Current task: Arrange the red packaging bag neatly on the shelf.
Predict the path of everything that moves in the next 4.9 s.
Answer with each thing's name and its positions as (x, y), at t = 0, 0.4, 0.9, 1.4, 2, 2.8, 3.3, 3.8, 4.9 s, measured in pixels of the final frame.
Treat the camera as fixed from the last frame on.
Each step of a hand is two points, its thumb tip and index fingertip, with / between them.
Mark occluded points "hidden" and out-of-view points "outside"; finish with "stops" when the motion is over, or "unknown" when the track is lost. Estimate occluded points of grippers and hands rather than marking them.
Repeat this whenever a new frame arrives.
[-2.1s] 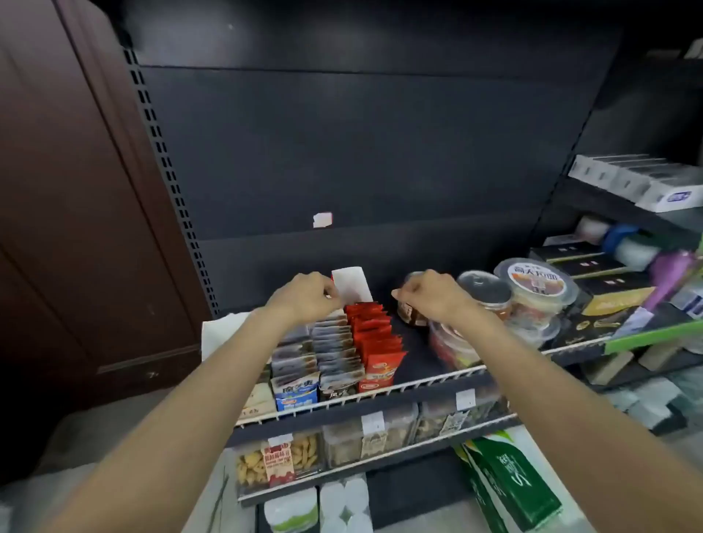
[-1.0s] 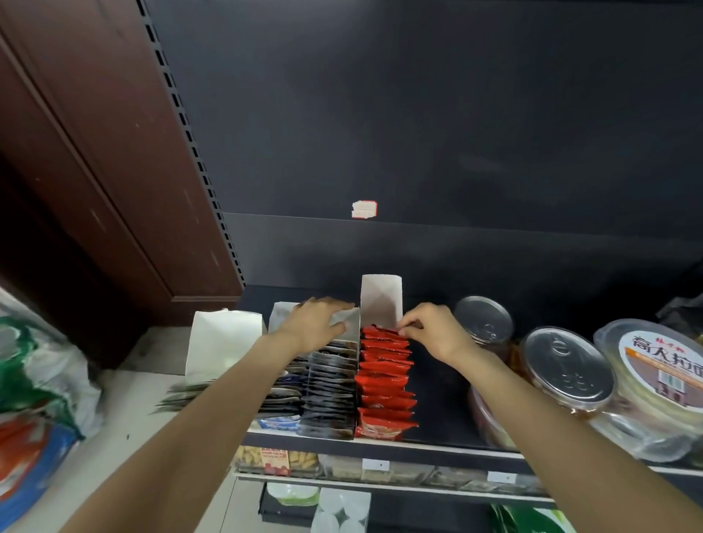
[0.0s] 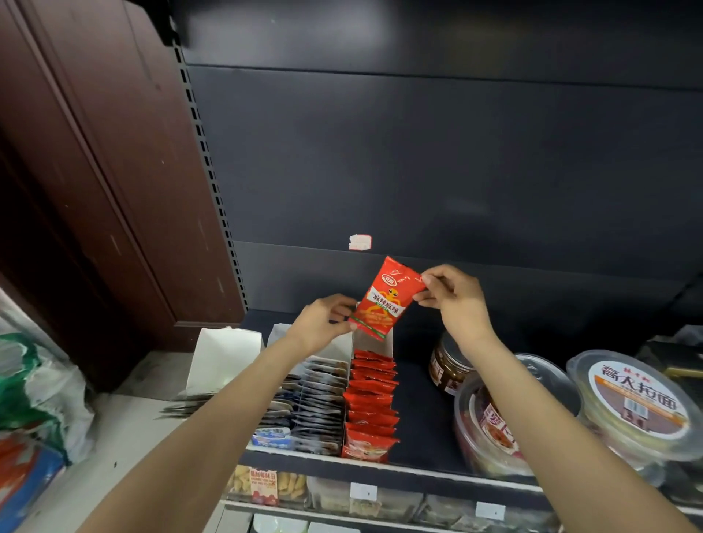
red snack packet: (387, 298) (390, 296) (386, 302) (389, 298) (392, 289) (361, 324) (356, 315) (361, 332) (361, 332)
red snack packet: hidden hidden hidden hidden hidden hidden (373, 354) (370, 354) (382, 299)
left hand: (357, 325)/(354, 308) (332, 313)/(338, 309) (341, 310)/(335, 270) (339, 305)/(333, 280) (340, 305)/(341, 306) (335, 335)/(342, 324) (335, 334)/(342, 322) (338, 341)/(335, 319) (342, 302)/(348, 309)
right hand: (424, 273)/(420, 278) (432, 267)/(432, 276) (431, 290)/(439, 269) (442, 293)/(431, 268) (424, 273)/(425, 277) (386, 315)/(381, 314) (380, 305)/(378, 294) (376, 355)/(373, 347) (414, 270)/(409, 273)

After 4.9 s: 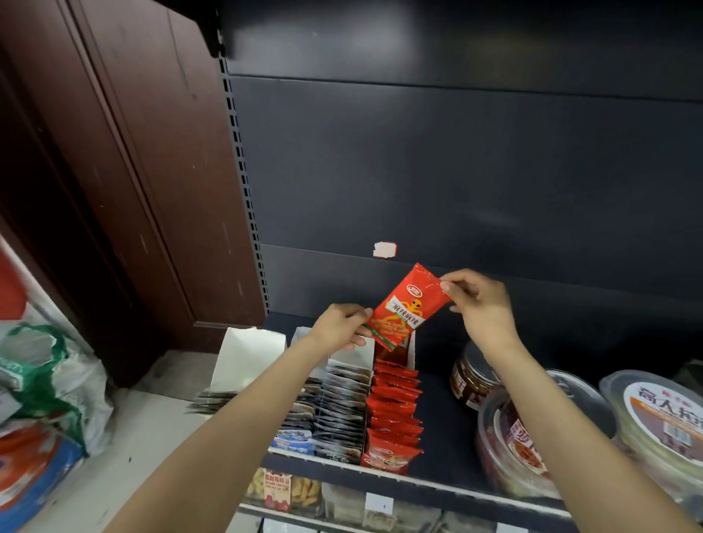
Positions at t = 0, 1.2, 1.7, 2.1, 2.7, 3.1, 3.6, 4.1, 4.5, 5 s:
red snack packet: (408, 307) (401, 301) (414, 316) (407, 335) (395, 339) (393, 336) (390, 327) stops
red snack packet: hidden hidden hidden hidden hidden (392, 365) (392, 363) (395, 355) (401, 346) (421, 318)
left hand: (368, 308)/(372, 315) (365, 319)/(360, 290) (367, 327)/(360, 318) (371, 350)/(360, 329) (366, 348)/(361, 330) (365, 347)/(361, 331) (356, 343)/(355, 329) (357, 346)/(354, 329) (364, 344)/(359, 330) (381, 332)/(381, 327)
right hand: (442, 279)/(437, 282) (460, 303)/(448, 286) (440, 295)/(442, 288) (415, 310)/(413, 302) (395, 316)/(392, 304) (399, 322)/(394, 302) (387, 362)/(383, 354) (391, 348)/(389, 347) (405, 321)/(401, 322) (446, 287)/(447, 288)

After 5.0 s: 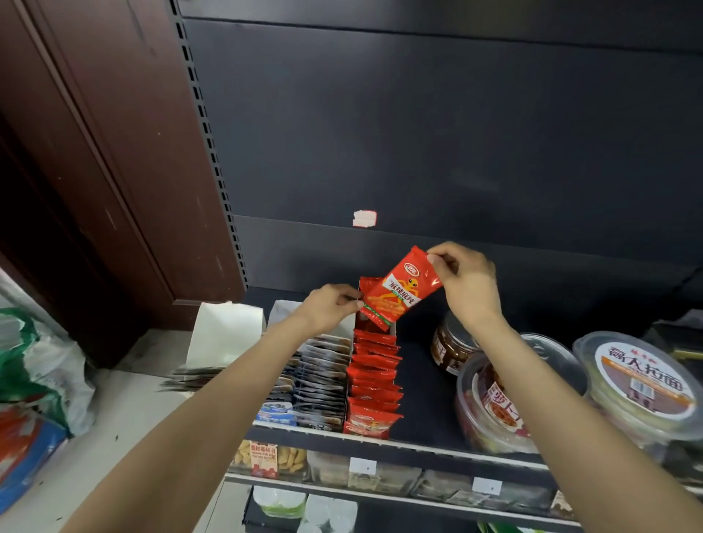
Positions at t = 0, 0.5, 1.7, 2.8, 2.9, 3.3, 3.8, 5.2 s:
red snack packet: (402, 287) (378, 261) (299, 269) (322, 284) (324, 291) (325, 283) (277, 275) (277, 275)
red snack packet: hidden hidden hidden hidden hidden (375, 336) (375, 336) (372, 280)
left hand: (362, 302)/(362, 298) (338, 265)/(336, 268) (311, 275)/(320, 256) (324, 309)/(332, 304) (324, 311)/(332, 304) (326, 311)/(333, 304) (329, 310)/(333, 305) (337, 275)/(338, 289)
right hand: (426, 255)/(428, 256) (440, 255)/(437, 251) (418, 303)/(418, 271) (382, 296)/(383, 290) (381, 304)/(378, 302) (380, 287)/(379, 285) (371, 325)/(370, 319) (410, 254)/(406, 255)

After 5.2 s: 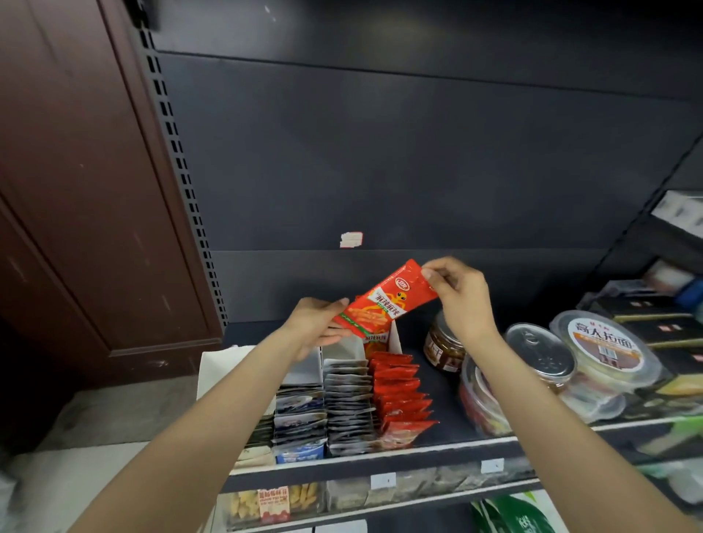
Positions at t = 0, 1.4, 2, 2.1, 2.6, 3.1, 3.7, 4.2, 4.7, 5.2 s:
red snack packet: (388, 300) (391, 299) (393, 329) (391, 331) (377, 329) stops
red snack packet: hidden hidden hidden hidden hidden (386, 355) (385, 354) (392, 340) (401, 299) (395, 286)
left hand: (349, 300)/(349, 313) (344, 309)/(344, 295) (339, 337)/(340, 326) (343, 339)/(341, 329) (343, 340)/(339, 329) (346, 342)/(340, 327) (354, 354)/(342, 332) (354, 350)/(343, 331) (369, 320)/(367, 318) (349, 287)/(352, 295)
right hand: (424, 271)/(420, 273) (429, 294)/(425, 281) (402, 314)/(395, 305) (399, 317)/(391, 309) (382, 313)/(376, 305) (390, 336)/(383, 322) (383, 351)/(378, 348) (397, 317)/(393, 321) (427, 265)/(424, 268) (442, 272)/(434, 272)

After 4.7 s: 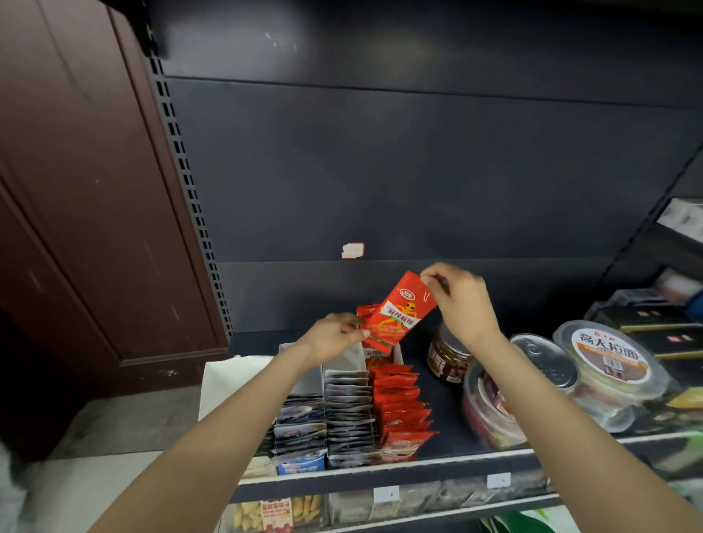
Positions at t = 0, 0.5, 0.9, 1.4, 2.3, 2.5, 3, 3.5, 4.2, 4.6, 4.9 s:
red snack packet: (400, 309) (395, 297) (387, 300) (384, 305) (395, 331) (398, 322) (386, 326) (381, 349) (364, 349) stops
left hand: (369, 330)/(368, 328) (349, 298)/(352, 305) (341, 311)/(338, 281) (337, 314)/(336, 280) (352, 360)/(339, 337) (352, 366)/(340, 339) stops
right hand: (425, 275)/(423, 278) (439, 283)/(432, 283) (430, 309)/(433, 280) (431, 304)/(430, 279) (408, 306)/(406, 301) (413, 299)/(412, 293) (393, 303)/(391, 299) (388, 357)/(380, 335) (393, 363)/(388, 357) (393, 375)/(388, 378) (404, 359)/(398, 362)

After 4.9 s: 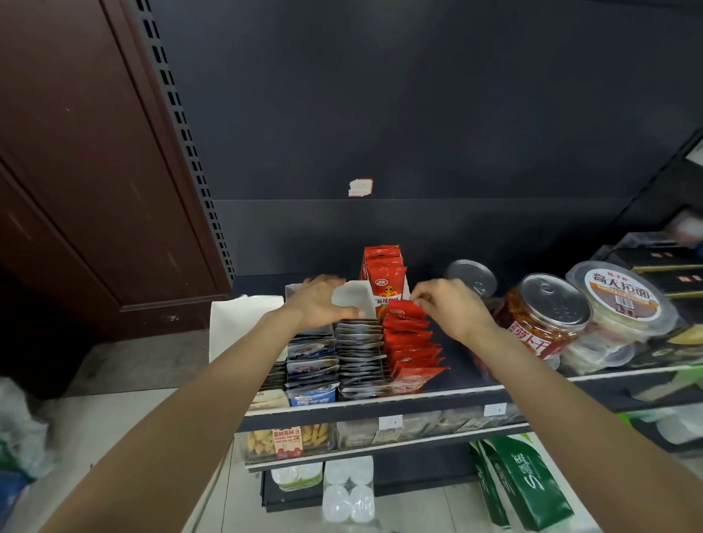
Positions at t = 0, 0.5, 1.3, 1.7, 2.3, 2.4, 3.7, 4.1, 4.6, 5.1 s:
red snack packet: (401, 309) (408, 277) (387, 252) (384, 251) (392, 251) (397, 257) (391, 291) (385, 290) (377, 285) (377, 285)
red snack packet: hidden hidden hidden hidden hidden hidden (404, 321) (404, 321) (399, 320) (404, 288)
left hand: (361, 310)/(347, 276) (367, 284)/(369, 269) (335, 254)/(338, 246) (343, 256)/(332, 215) (350, 263)/(350, 262) (350, 261)/(351, 264) (359, 314)/(344, 276) (358, 316)/(344, 276) (359, 316)/(344, 277) (357, 296)/(351, 277)
right hand: (416, 299)/(409, 302) (437, 244)/(429, 241) (440, 245)/(434, 243) (430, 267)/(436, 230) (440, 236)/(437, 229) (439, 229)/(440, 224) (404, 267)/(397, 263) (399, 275)/(392, 262) (387, 310)/(384, 308) (417, 254)/(412, 259)

